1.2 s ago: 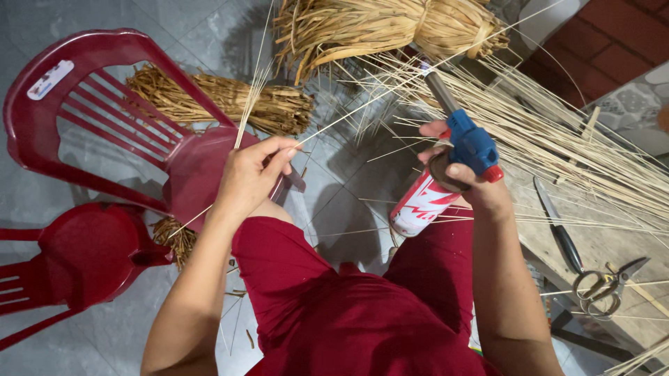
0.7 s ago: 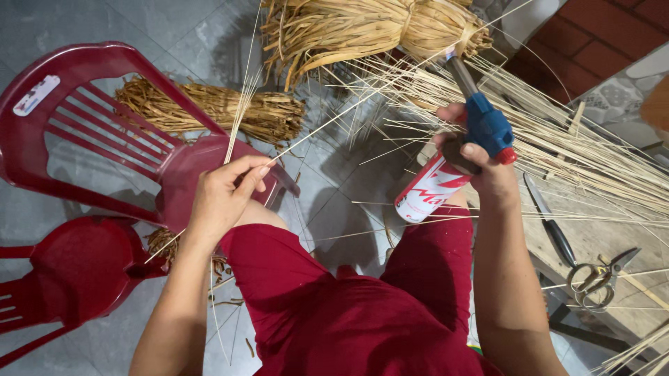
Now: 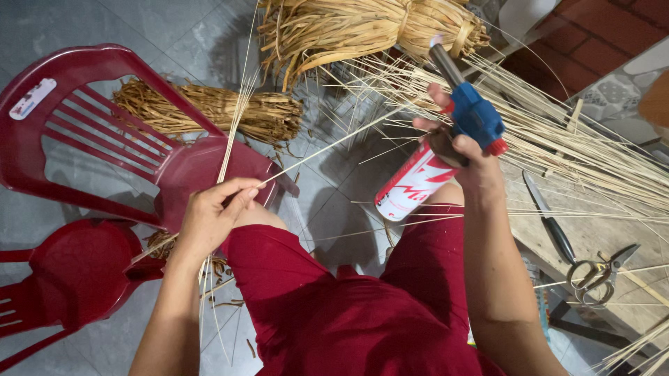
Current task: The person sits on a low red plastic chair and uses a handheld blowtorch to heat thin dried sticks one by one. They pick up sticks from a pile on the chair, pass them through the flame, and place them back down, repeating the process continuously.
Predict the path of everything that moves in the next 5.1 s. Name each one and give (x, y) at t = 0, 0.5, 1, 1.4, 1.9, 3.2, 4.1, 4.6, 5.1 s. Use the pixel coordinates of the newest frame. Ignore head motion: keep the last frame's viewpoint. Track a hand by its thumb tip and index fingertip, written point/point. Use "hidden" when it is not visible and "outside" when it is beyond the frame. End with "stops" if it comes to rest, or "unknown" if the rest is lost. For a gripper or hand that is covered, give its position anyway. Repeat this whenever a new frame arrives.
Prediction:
blue blowtorch with red and white gas canister: (446, 148) (385, 169) (414, 184) (412, 188) (443, 165) (429, 173) (507, 184) (605, 208) (526, 194)
thin pale dried stick: (319, 153) (312, 171) (312, 129) (306, 132) (304, 141) (302, 144) (416, 152) (434, 156) hidden
left hand: (253, 191)/(258, 181) (302, 186)/(305, 169) (292, 146)/(298, 140) (284, 152)/(289, 146) (278, 161)/(283, 154) (278, 163)/(282, 155) (377, 164)/(382, 157) (423, 157)/(424, 155) (460, 215)/(466, 209)
right hand: (458, 142)/(441, 93) (383, 171)/(374, 114) (414, 189)/(398, 135) (412, 194)/(395, 143) (449, 162)/(440, 117) (428, 184)/(415, 137) (516, 189)/(524, 126) (612, 200)/(628, 165) (536, 198)/(530, 156)

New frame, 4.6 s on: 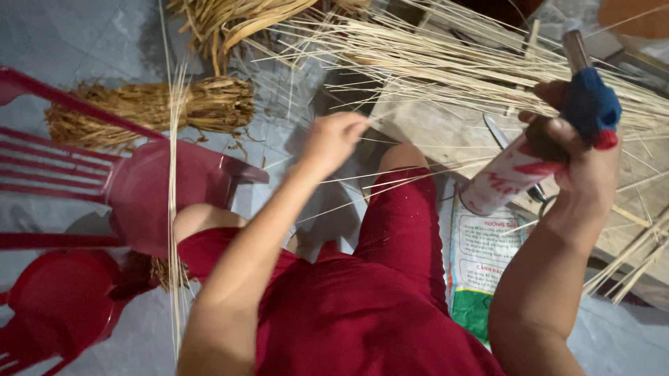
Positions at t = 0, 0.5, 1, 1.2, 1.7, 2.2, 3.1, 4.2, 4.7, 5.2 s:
blue blowtorch with red and white gas canister: (549, 141) (458, 146) (403, 152) (378, 159) (374, 164) (358, 176) (338, 161) (374, 169) (371, 168) (412, 125)
thin pale dried stick: hidden hidden hidden hidden (158, 235) (46, 249) (281, 141) (245, 136) (247, 133) (243, 142)
left hand: (363, 124)/(365, 121) (419, 174)/(423, 167) (156, 222)/(151, 215) (179, 248)/(169, 249) (156, 244)/(154, 246) (45, 265)/(54, 258) (238, 198)/(243, 191) (222, 172)/(228, 161) (205, 190)/(212, 178) (203, 194)/(211, 182)
right hand: (552, 132)/(566, 90) (464, 150)/(458, 103) (402, 152)/(391, 104) (376, 160)/(367, 111) (373, 167)/(364, 121) (357, 177)/(342, 129) (333, 168)/(316, 98) (374, 175)/(357, 117) (369, 174)/(351, 119) (413, 121)/(407, 65)

